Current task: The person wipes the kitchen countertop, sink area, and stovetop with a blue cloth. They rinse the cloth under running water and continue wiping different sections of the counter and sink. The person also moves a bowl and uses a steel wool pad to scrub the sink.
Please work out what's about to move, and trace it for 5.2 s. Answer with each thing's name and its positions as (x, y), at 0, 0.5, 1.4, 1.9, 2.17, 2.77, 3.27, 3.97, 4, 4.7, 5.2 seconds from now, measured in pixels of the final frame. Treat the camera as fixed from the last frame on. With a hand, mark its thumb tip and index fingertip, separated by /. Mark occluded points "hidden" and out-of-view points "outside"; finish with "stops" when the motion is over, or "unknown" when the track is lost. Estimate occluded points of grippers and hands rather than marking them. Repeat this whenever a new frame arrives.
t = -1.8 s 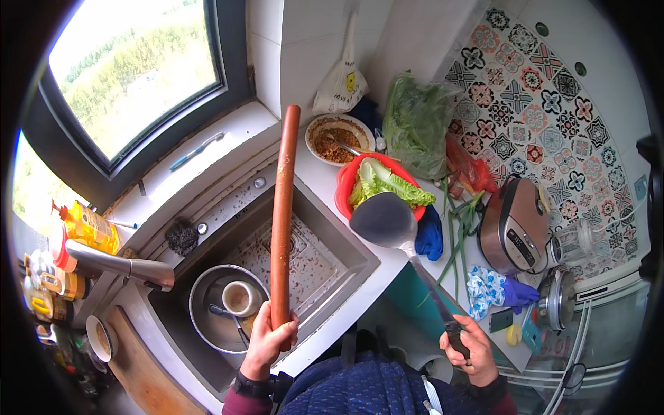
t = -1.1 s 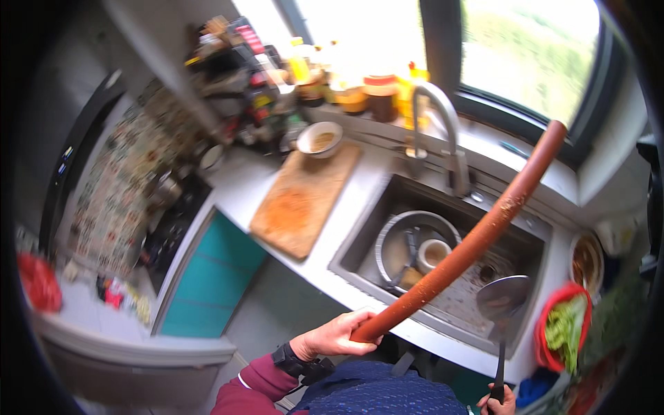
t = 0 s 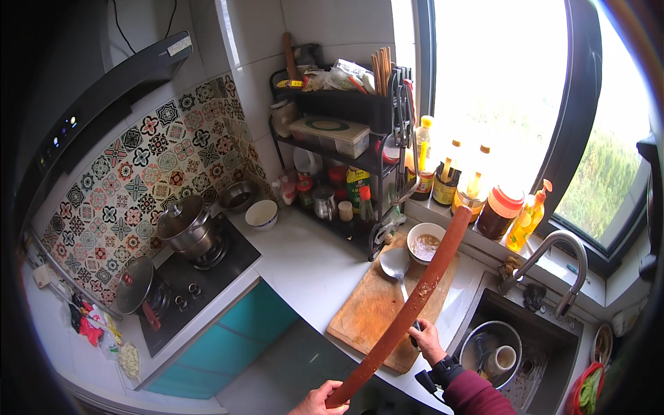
long reddish wooden rolling pin: (411, 311) (401, 315) (347, 278) (342, 286) (387, 313) (572, 377) (602, 362) hidden hidden hidden (615, 337)
metal spatula with black handle: (404, 292) (408, 287) (418, 275) stops
brown wooden spatula: hidden hidden (410, 76) (481, 226) (499, 366) hidden hidden hidden hidden hidden (615, 342)
left hand: (351, 402)/(350, 386) outside/(354, 401) (286, 349)/(288, 335) (266, 344)/(270, 329) (287, 359)/(298, 343) outside/(512, 409) (580, 389)/(577, 385) unknown
right hand: (406, 327)/(410, 326) (416, 315)/(425, 304) (412, 61)/(408, 61) (505, 82)/(500, 74) (553, 339)/(552, 332) unknown

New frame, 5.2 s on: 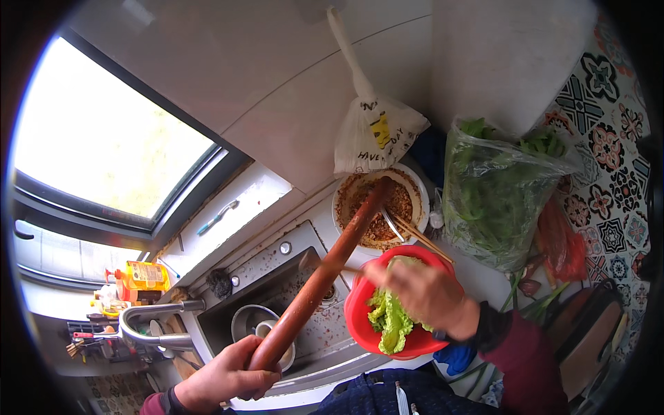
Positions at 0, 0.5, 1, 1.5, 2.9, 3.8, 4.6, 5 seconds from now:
long reddish wooden rolling pin: (325, 275) (323, 274) (316, 278) (316, 283) (312, 305) (310, 315) (325, 297) (314, 298)
brown wooden spatula: (348, 270) (387, 220) (351, 259) (338, 298) (387, 222) (396, 215) (299, 318) (290, 324)
left hand: (281, 376)/(276, 358) (277, 374)/(271, 349) (270, 376)/(264, 349) (271, 382)/(274, 364) (258, 375)/(291, 376) (258, 393)/(293, 389) (273, 379)/(310, 353) (294, 397)/(303, 380)
right hand: (394, 284)/(373, 269) (411, 242)/(391, 224) (395, 268)/(375, 253) (383, 308)/(359, 296) (416, 248)/(406, 218) (414, 229)/(413, 221) (314, 368)/(305, 354) (299, 372)/(286, 360)

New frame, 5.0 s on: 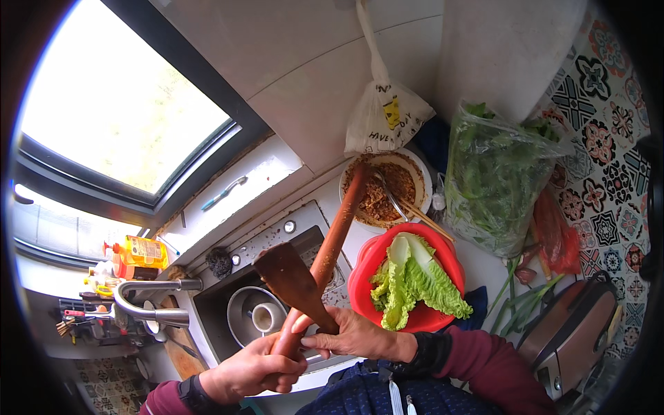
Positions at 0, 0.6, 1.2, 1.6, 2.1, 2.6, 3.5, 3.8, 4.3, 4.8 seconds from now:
long reddish wooden rolling pin: (324, 265) (326, 276) (320, 261) (321, 252) (318, 241) (318, 242) (316, 242) (313, 247) (321, 256) (316, 260)
brown wooden spatula: (299, 289) (364, 264) (398, 201) (390, 198) (389, 198) (385, 215) (359, 243) (389, 202) (395, 190) (403, 190)
left hand: (299, 368)/(308, 352) (278, 362)/(294, 343) (272, 371)/(282, 336) (272, 348)/(278, 325) (266, 328)/(279, 308) (250, 314)/(288, 311) (257, 323)/(284, 312) (254, 308)/(290, 307) (254, 317)/(297, 322) (261, 330)/(291, 324)
right hand: (306, 341)/(292, 329) (400, 278)/(395, 259) (412, 227)/(405, 214) (410, 215)/(406, 207) (409, 223)/(405, 212) (403, 241)/(398, 225) (386, 260)/(372, 242) (408, 223)/(406, 219) (415, 207)/(414, 203) (414, 207)/(412, 197)

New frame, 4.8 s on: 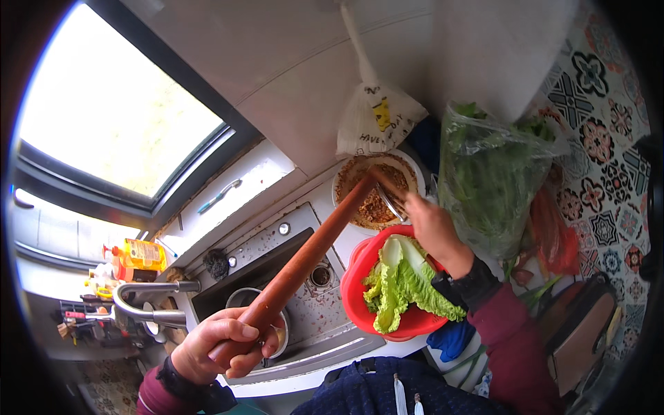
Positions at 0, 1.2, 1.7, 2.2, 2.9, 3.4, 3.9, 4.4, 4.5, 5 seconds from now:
long reddish wooden rolling pin: (303, 264) (294, 250) (281, 221) (290, 200) (301, 146) (292, 156) (282, 160) (271, 157) (274, 160) (289, 154)
brown wooden spatula: (395, 192) (339, 238) (330, 241) (373, 208) (342, 177) (378, 190) (371, 186) (381, 176) (351, 176) (365, 163)
left hand: (248, 331)/(280, 326) (243, 339)/(237, 312) (199, 266)/(198, 245) (189, 208)/(200, 190) (208, 116)/(209, 104) (199, 141)/(201, 126) (195, 153)/(193, 142) (171, 150)/(180, 136) (172, 153)/(182, 137) (162, 100)/(183, 83)
right hand: (406, 209)/(404, 198) (375, 257)/(365, 242) (353, 272)/(349, 250) (382, 231)/(382, 216) (375, 221)/(376, 208) (381, 208)/(386, 202) (374, 206)/(378, 203) (390, 199)/(395, 192) (376, 206)/(380, 197) (378, 161)/(372, 158)

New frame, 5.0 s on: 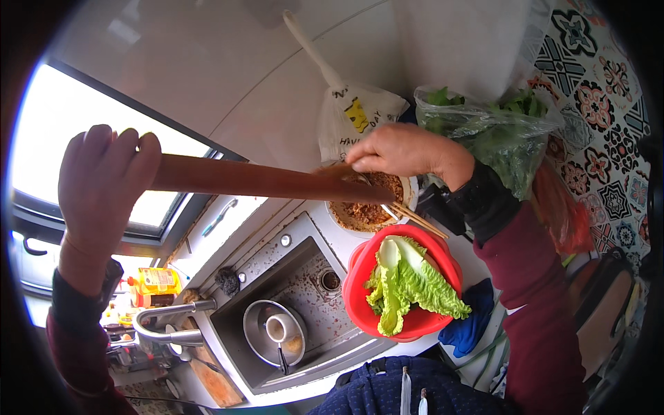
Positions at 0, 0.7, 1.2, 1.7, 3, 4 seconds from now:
long reddish wooden rolling pin: (254, 181) (282, 256) (305, 284) (298, 290) (291, 330) (278, 358)
brown wooden spatula: (342, 170) (360, 244) (393, 207) (371, 221) (428, 188) (337, 302)
left hand: (133, 153)/(141, 139) (216, 364)/(221, 349) (252, 402)/(279, 381) (241, 398)/(273, 387) outside/(303, 414) outside
right hand: (354, 167)/(350, 164) (402, 263)/(389, 243) (410, 232)/(405, 220) (398, 249)/(390, 232) (448, 205)/(444, 203) (392, 309)/(356, 320)

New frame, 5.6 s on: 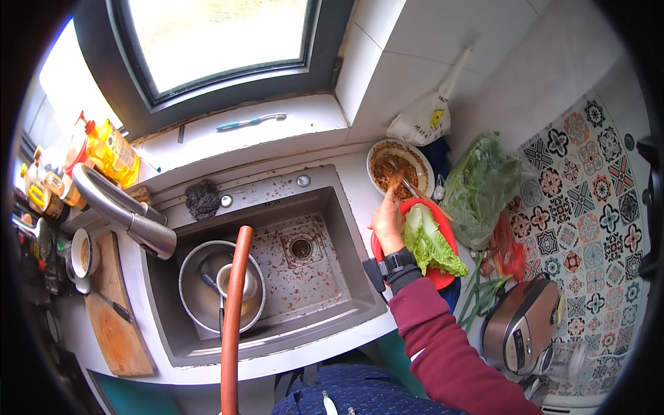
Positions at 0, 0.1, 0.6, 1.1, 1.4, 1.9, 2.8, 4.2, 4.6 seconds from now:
long reddish wooden rolling pin: (231, 322) (220, 316) (196, 305) (204, 306) (204, 308) (202, 314) (187, 356) (199, 345) (192, 346)
brown wooden spatula: (392, 188) (389, 190) (386, 209) (393, 205) (394, 202) (327, 256) (398, 214) (396, 212) (363, 255)
left hand: outside outside/(227, 409) (189, 409)/(190, 396) (194, 411)/(196, 396) (199, 413)/(200, 400) (193, 411)/(196, 400) outside outside outside
right hand: (381, 211)/(395, 185) (375, 210)/(394, 187) (362, 233)/(382, 213) (382, 221)/(399, 208) (375, 216)/(389, 203) (341, 288)/(348, 255) (409, 230)/(407, 219) (412, 211)/(405, 211) (394, 270)/(383, 259)

